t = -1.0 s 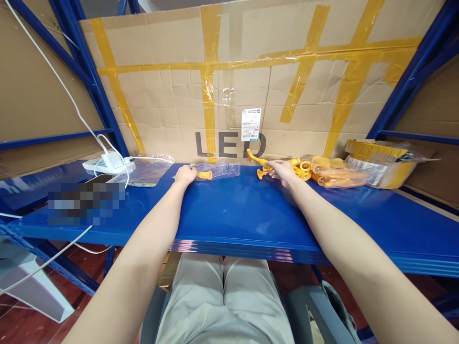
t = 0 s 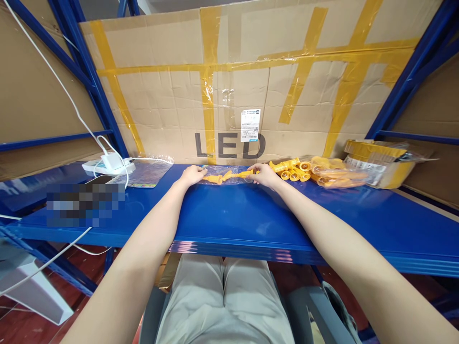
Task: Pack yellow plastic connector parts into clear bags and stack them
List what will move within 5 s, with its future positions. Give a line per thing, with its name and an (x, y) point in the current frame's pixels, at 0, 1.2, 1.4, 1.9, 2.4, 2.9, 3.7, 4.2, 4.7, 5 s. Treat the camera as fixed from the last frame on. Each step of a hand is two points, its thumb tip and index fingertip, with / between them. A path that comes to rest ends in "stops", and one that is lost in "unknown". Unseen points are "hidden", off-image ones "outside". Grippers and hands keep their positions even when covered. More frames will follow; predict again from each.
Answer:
clear plastic bag with colorful header: (219, 176) (222, 179) (227, 181) (232, 183) (234, 182) (236, 183) (234, 182) stops
yellow plastic connector: (211, 179) (214, 182) (217, 184) (221, 186) (224, 186) (227, 188) (225, 187) (222, 190) stops
yellow plastic connector: (239, 175) (235, 180) (233, 178) (233, 178) (233, 177) (234, 176) (233, 176) stops
left hand: (207, 170)/(204, 177) (212, 174)/(213, 171) (215, 176)/(217, 174) (222, 178)/(223, 178) (226, 178)/(225, 178) (228, 179)/(226, 181) (223, 177)/(217, 180) (219, 175)/(214, 176) (226, 175)/(224, 172) (226, 175)/(223, 173)
right hand: (246, 178)/(246, 172) (238, 187)/(238, 180) (238, 184)/(238, 179) (243, 183)/(235, 177) (241, 180)/(232, 177) (239, 181)/(234, 175) stops

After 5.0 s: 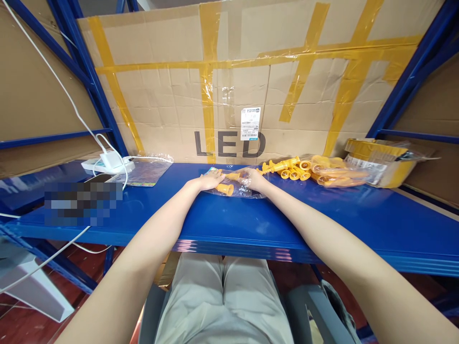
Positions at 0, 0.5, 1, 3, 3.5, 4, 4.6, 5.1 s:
clear plastic bag with colorful header: (231, 183) (226, 179) (218, 176) (218, 177) (218, 177) (219, 179) (224, 181) (226, 181)
yellow plastic connector: (222, 188) (217, 185) (208, 183) (208, 183) (208, 183) (211, 184) (216, 186) (214, 187)
yellow plastic connector: (229, 176) (224, 174) (213, 171) (213, 171) (213, 171) (216, 172) (220, 173) (221, 174)
yellow plastic connector: hidden hidden (269, 168) (245, 167) (237, 177) (239, 179) (242, 175) (244, 174)
left hand: (226, 173)/(223, 172) (219, 172)/(216, 170) (210, 169)/(206, 169) (211, 169)/(207, 169) (211, 169)/(207, 169) (212, 172)/(208, 169) (220, 176)/(214, 171) (217, 171)/(214, 175)
right hand: (237, 180)/(234, 174) (239, 177)/(236, 171) (272, 168)/(273, 162) (248, 161)/(251, 160) (245, 176)/(244, 175) (245, 184)/(245, 184) (252, 179)/(250, 178) (253, 176)/(251, 176)

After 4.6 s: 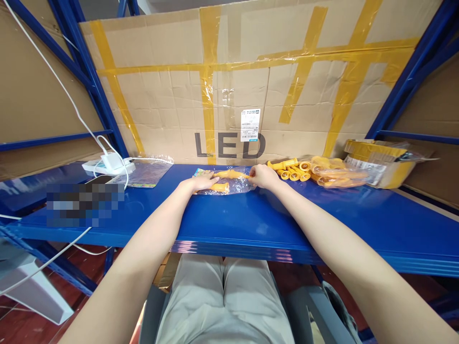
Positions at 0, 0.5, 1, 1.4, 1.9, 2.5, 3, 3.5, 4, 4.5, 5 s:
yellow plastic connector: (242, 176) (245, 175) (244, 177) (245, 177) (246, 177) (244, 177) (227, 174) (222, 173) stops
left hand: (220, 177)/(214, 172) (217, 172)/(214, 176) (218, 174)/(215, 179) (220, 174)/(217, 179) (221, 173)/(217, 180) (220, 172)/(218, 179) (214, 163)/(214, 168) unknown
right hand: (252, 180)/(250, 178) (253, 177)/(251, 177) (252, 179)/(250, 179) (254, 179)/(253, 181) (254, 178)/(252, 179) (252, 180)/(250, 181) (242, 181)/(237, 176) (237, 183)/(234, 180) (228, 183)/(232, 176) (234, 185)/(235, 180) (235, 186)/(235, 182)

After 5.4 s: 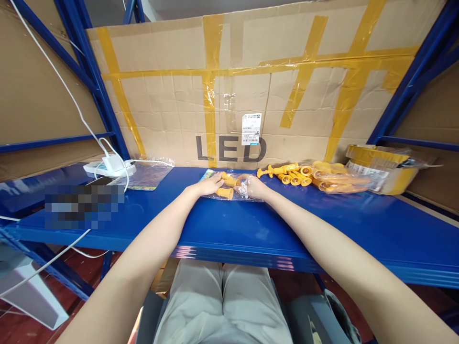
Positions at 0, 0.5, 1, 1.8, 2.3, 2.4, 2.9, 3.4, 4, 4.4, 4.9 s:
clear plastic bag with colorful header: (229, 186) (228, 185) (219, 181) (218, 181) (219, 181) (218, 181) (218, 182) (219, 181) stops
yellow plastic connector: (221, 192) (220, 192) (210, 187) (209, 186) (211, 188) (211, 188) (211, 187) (211, 188) (214, 188) stops
yellow plastic connector: (228, 180) (227, 179) (218, 178) (217, 177) (219, 178) (219, 179) (219, 178) (218, 177) hidden hidden hidden
yellow plastic connector: (273, 171) (273, 171) (273, 171) (272, 171) (254, 169) (248, 173) (257, 173) (243, 177) (239, 178) (233, 183) (231, 184)
left hand: (223, 179)/(223, 173) (223, 179)/(223, 173) (211, 177)/(210, 171) (209, 176)/(209, 171) (211, 177)/(211, 171) (212, 177)/(211, 172) (212, 177)/(211, 171) (211, 177)/(211, 171) (214, 174)/(214, 171) (219, 175)/(216, 171) (218, 169)/(217, 169)
right hand: (234, 189)/(236, 184) (233, 188)/(236, 179) (257, 174)/(253, 170) (273, 169)/(269, 170) (247, 165)/(249, 166) (243, 167)/(246, 169) (260, 164)/(261, 165) (251, 171)/(251, 168) (248, 174)/(246, 171) (238, 182)/(239, 179) (238, 181)/(243, 180)

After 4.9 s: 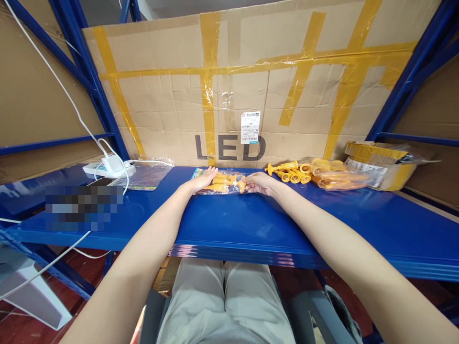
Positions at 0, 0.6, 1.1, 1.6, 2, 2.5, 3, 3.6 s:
yellow plastic connector: hidden hidden hidden hidden (283, 173) (274, 177) (275, 173) (263, 166)
right hand: (238, 180)/(243, 178) (237, 186)/(238, 181) (239, 185)/(238, 180) (270, 171)/(267, 167) (275, 178)/(272, 178) (275, 176)/(266, 176) (274, 177)/(268, 174) (266, 170)/(261, 169)

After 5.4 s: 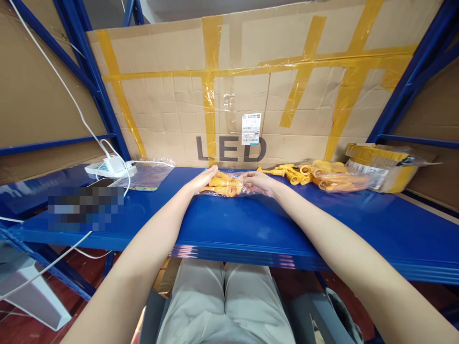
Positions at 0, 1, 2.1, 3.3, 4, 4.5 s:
clear plastic bag with colorful header: (224, 184) (224, 184) (227, 197) (231, 202) stops
right hand: (236, 182)/(240, 179) (237, 173)/(239, 182) (253, 175)/(257, 183) (248, 180)/(249, 179) (250, 186)/(249, 182) (252, 186)/(252, 187)

